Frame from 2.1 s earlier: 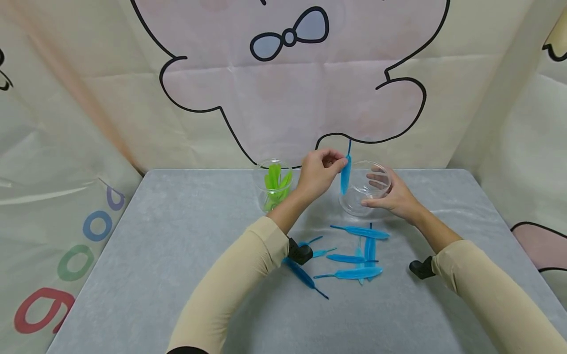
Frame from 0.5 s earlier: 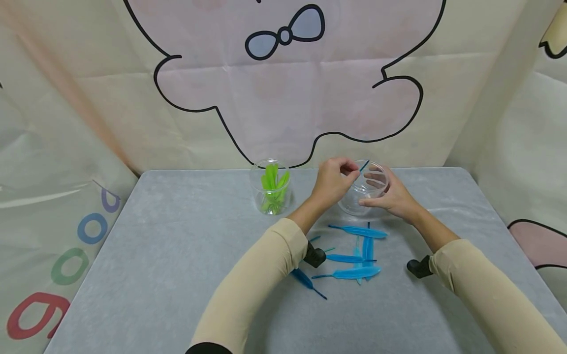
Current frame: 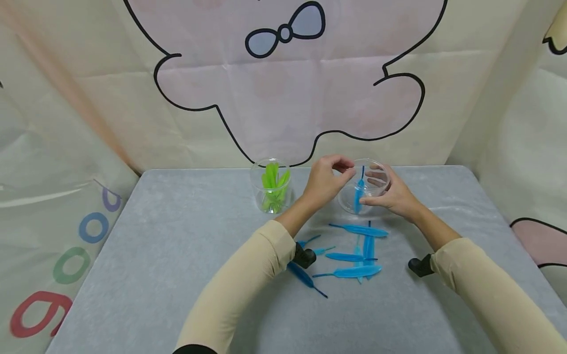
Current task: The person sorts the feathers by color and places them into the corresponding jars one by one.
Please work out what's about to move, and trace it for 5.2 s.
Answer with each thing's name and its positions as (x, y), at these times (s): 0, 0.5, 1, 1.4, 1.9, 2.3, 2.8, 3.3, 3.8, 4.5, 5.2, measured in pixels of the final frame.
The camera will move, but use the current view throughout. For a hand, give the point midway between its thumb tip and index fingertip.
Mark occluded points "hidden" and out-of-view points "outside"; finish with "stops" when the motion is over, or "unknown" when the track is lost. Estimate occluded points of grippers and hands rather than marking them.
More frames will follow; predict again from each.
blue feather: (301, 244) (301, 244) (301, 244) (294, 251) (290, 250) (290, 250) (290, 250) (303, 237) (322, 217) (350, 187) (366, 167)
left hand: (360, 169) (327, 200) (308, 240) (305, 246) (304, 247) (304, 245) (305, 244) (317, 229) (337, 206) (359, 178) (374, 156)

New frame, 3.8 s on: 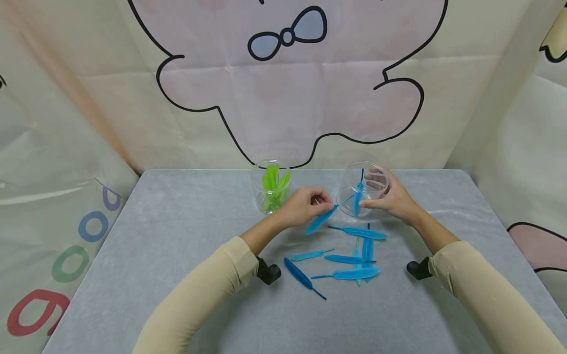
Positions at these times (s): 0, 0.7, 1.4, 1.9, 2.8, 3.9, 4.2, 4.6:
blue feather: (322, 218) (349, 189) (366, 170) (367, 166) (364, 175) (357, 199) stops
left hand: (336, 208) (359, 180) (374, 159) (377, 151) (379, 165) (344, 227) (327, 239) (316, 254)

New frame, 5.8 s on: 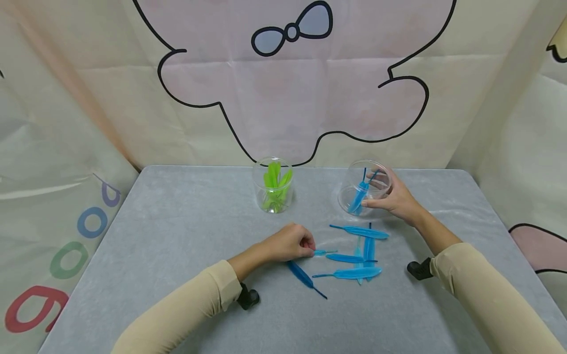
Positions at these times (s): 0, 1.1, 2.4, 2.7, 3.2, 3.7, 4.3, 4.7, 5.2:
small light blue feather: (319, 253) (341, 215) (372, 160) (368, 160) (363, 170) (360, 196) (360, 196) hidden hidden
left hand: (317, 256) (348, 214) (376, 159) (371, 161) (367, 170) (367, 173) (350, 213) (326, 251) (315, 275)

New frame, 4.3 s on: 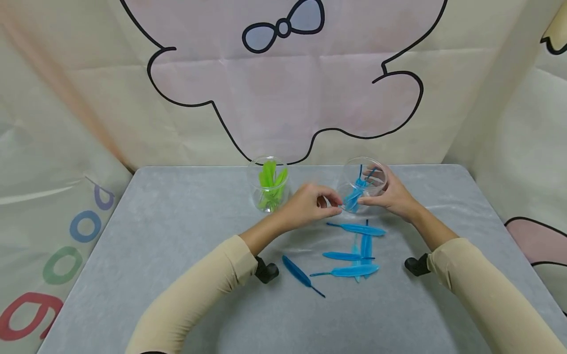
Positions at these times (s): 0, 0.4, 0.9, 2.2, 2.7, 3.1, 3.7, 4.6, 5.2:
dark blue feather: (299, 273) (299, 273) (299, 273) (303, 278) (305, 279) (309, 265) (321, 248) (352, 187) (362, 161)
left hand: (346, 211) (322, 250) (312, 274) (310, 282) (309, 281) (317, 267) (330, 247) (360, 181) (368, 155)

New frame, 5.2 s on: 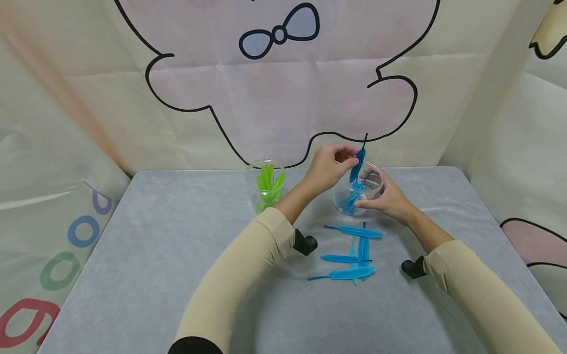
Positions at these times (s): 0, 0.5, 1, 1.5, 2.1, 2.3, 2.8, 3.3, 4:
dark blue feather: (358, 164) (356, 169) (355, 176) (350, 197) (350, 197) hidden hidden hidden hidden
left hand: (364, 158) (362, 163) (360, 170) (359, 173) (354, 193) (353, 215) (352, 252) (350, 260) (349, 260)

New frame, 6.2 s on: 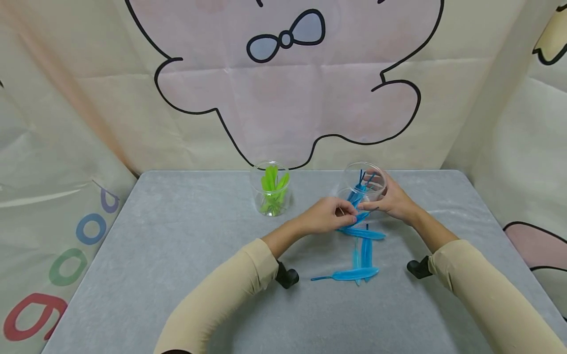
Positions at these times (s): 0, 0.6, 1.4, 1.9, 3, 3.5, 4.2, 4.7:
medium blue feather: (358, 218) (367, 174) (363, 169) (357, 178) (352, 198) stops
left hand: (361, 221) (373, 172) (368, 168) (361, 177) (351, 189) (352, 218) (346, 230) (341, 230)

